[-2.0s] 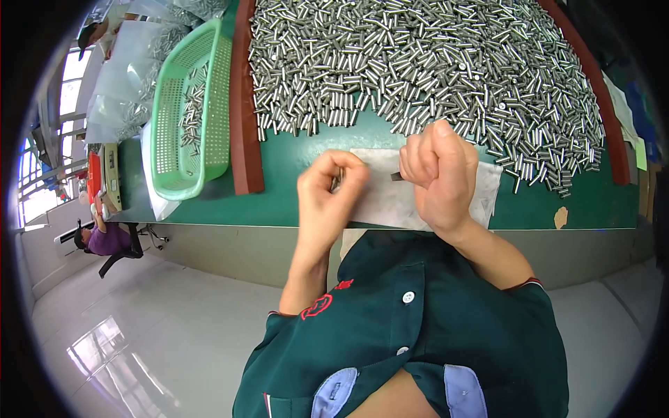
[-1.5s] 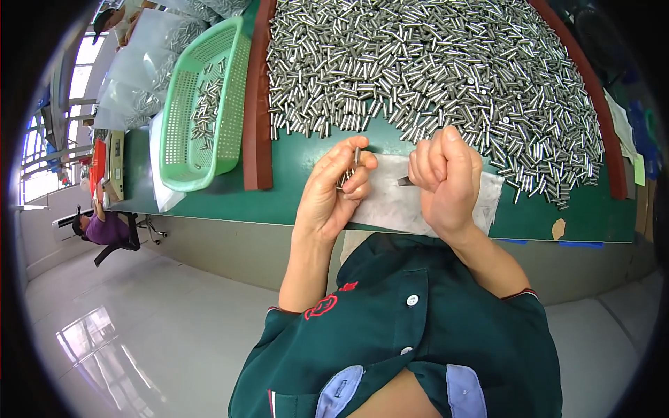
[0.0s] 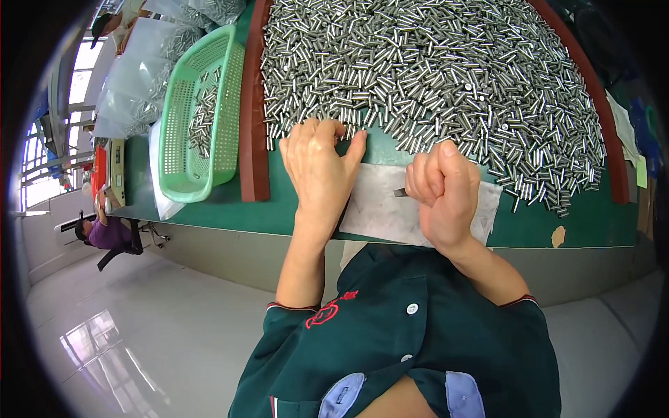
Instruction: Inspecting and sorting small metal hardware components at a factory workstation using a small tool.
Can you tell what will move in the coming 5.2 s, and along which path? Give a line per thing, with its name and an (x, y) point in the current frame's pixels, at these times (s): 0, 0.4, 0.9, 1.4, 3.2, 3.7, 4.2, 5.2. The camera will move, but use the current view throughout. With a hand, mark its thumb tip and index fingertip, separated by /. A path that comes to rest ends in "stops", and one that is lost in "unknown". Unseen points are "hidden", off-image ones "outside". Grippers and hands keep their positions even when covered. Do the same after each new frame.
bunch of steel pins: hidden (359, 137) (358, 139) (357, 141) (331, 137) (348, 144) (341, 149) (340, 146)
left hand: (354, 139)/(339, 140) (357, 145)/(346, 143) (352, 148)/(351, 140) (361, 145)/(357, 138) (313, 130)/(337, 132) (340, 146)/(339, 141) (354, 152)/(351, 146) (325, 139)/(341, 137)

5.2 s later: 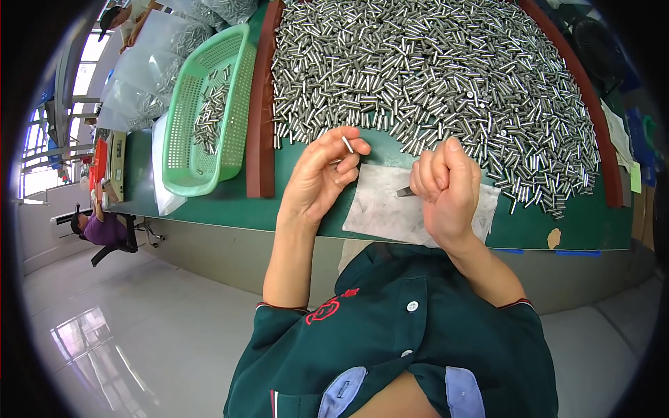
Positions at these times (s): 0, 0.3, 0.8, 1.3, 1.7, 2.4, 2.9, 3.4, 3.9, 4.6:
bunch of steel pins: (347, 146) (335, 138) (343, 136) (351, 134) (358, 133) (345, 131) (354, 134) (354, 143) (343, 135) (376, 134)
left hand: (334, 139)/(349, 137) (349, 137)/(338, 139) (356, 137)/(341, 140) (356, 140)/(350, 144) (354, 140)/(355, 131) (343, 133)/(342, 124) (343, 131)/(358, 128) (346, 132)/(368, 130) (369, 126)/(368, 133) (379, 137)/(372, 131)

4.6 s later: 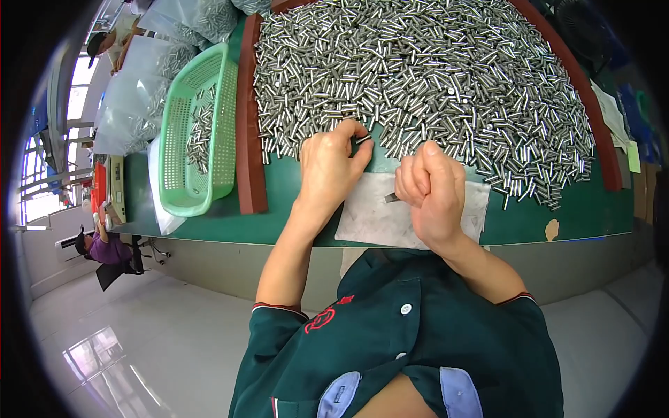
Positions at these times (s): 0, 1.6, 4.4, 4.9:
bunch of steel pins: (361, 140) (329, 151) (338, 136) (339, 136)
left hand: (363, 143)/(356, 138) (317, 125)/(337, 132) (337, 142)/(335, 130) (332, 139)/(340, 129)

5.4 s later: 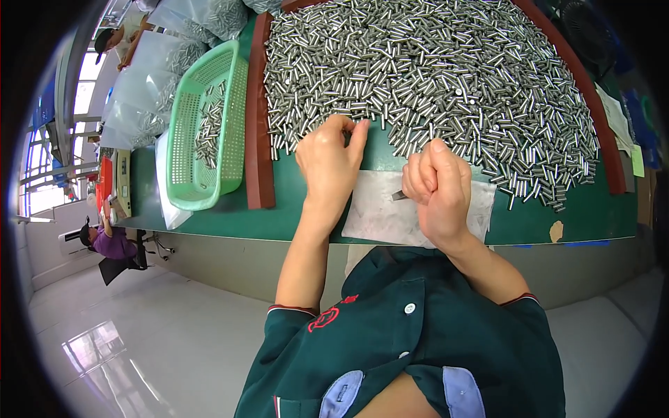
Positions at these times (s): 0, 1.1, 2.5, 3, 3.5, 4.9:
bunch of steel pins: hidden hidden (349, 130) (347, 142) (344, 143) (314, 149)
left hand: (359, 126)/(345, 134) (356, 139)/(353, 137) (350, 134)/(351, 124) (339, 129)/(351, 132) (334, 129)/(361, 123) (302, 132)/(318, 149)

